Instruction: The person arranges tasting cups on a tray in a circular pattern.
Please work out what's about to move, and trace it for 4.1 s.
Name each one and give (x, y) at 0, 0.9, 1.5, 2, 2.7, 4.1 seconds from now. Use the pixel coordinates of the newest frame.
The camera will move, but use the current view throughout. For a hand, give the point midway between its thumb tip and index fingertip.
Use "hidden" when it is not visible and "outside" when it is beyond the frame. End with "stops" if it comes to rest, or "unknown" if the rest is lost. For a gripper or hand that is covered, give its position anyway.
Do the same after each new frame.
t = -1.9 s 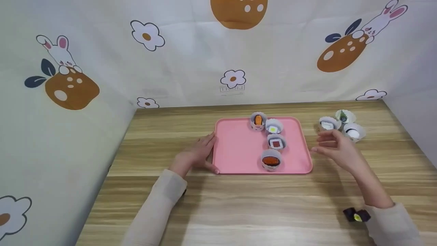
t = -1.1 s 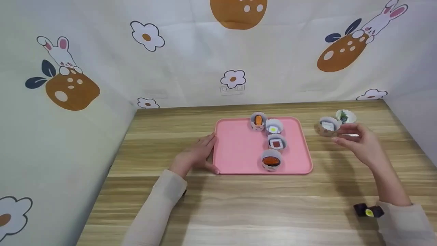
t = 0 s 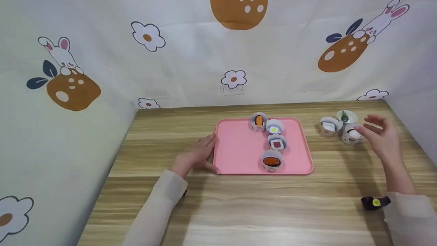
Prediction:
paper cup with round white sushi with black band: (352, 134) (352, 134) (353, 134) (353, 134) (355, 135) (344, 138)
right hand: (358, 124) (359, 125) (353, 130) (353, 131) (356, 132) (341, 135)

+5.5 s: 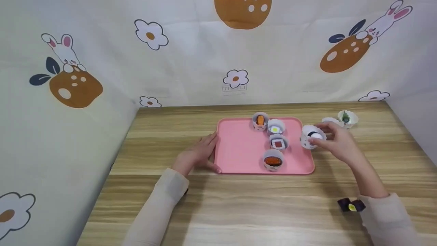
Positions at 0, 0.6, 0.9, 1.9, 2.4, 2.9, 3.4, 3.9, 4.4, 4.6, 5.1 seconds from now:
paper cup with round white sushi with black band: (313, 137) (294, 136) (283, 136) (258, 141) (253, 146) (252, 152) (251, 156) stops
right hand: (308, 134) (291, 134) (281, 134) (252, 139) (248, 146) (246, 152) (245, 156) (245, 158) (247, 157) (249, 156) (255, 153)

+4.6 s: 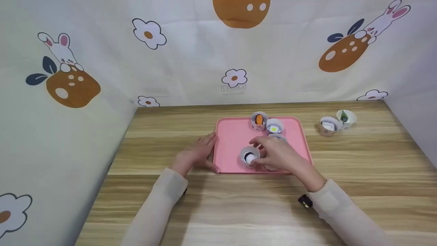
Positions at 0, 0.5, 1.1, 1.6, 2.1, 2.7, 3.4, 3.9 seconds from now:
right hand: (248, 156) (254, 152) (265, 146) (276, 142) (291, 134) (313, 125) (335, 123) (341, 126)

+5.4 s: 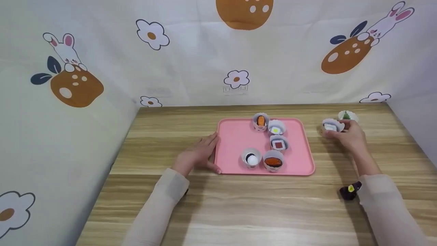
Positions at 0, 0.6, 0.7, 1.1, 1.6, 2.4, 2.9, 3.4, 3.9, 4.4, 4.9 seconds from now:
paper cup with square white sushi: (333, 127) (330, 127) (330, 127) (329, 129) (326, 128) (311, 126) (302, 124) (290, 123) (275, 124) (259, 128) (245, 134)
right hand: (331, 128) (330, 127) (330, 128) (329, 128) (324, 127) (310, 126) (301, 125) (289, 123) (273, 124) (256, 128) (243, 134)

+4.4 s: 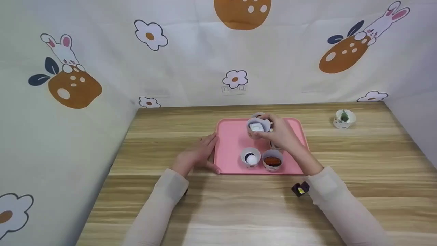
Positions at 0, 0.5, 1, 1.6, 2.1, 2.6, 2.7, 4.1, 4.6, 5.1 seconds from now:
paper cup with square white sushi: (258, 127) (244, 133) (239, 140) (240, 144) stops
right hand: (255, 128) (242, 133) (235, 140) (237, 142) (241, 139) (252, 134) (256, 132) (315, 108) (337, 100) (349, 104)

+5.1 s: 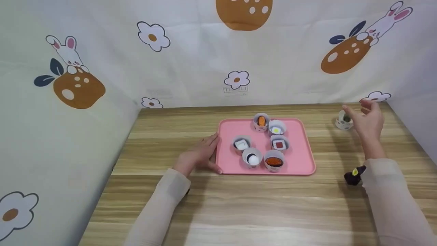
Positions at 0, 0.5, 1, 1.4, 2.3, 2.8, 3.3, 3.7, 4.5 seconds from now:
paper cup with green-topped sushi: (345, 120) (345, 120) (346, 119) (343, 119) (329, 119) (318, 119) (304, 117) (288, 114) (260, 120)
right hand: (351, 104) (350, 111) (347, 119) (344, 118) (328, 118) (316, 118) (302, 116) (286, 113) (257, 120)

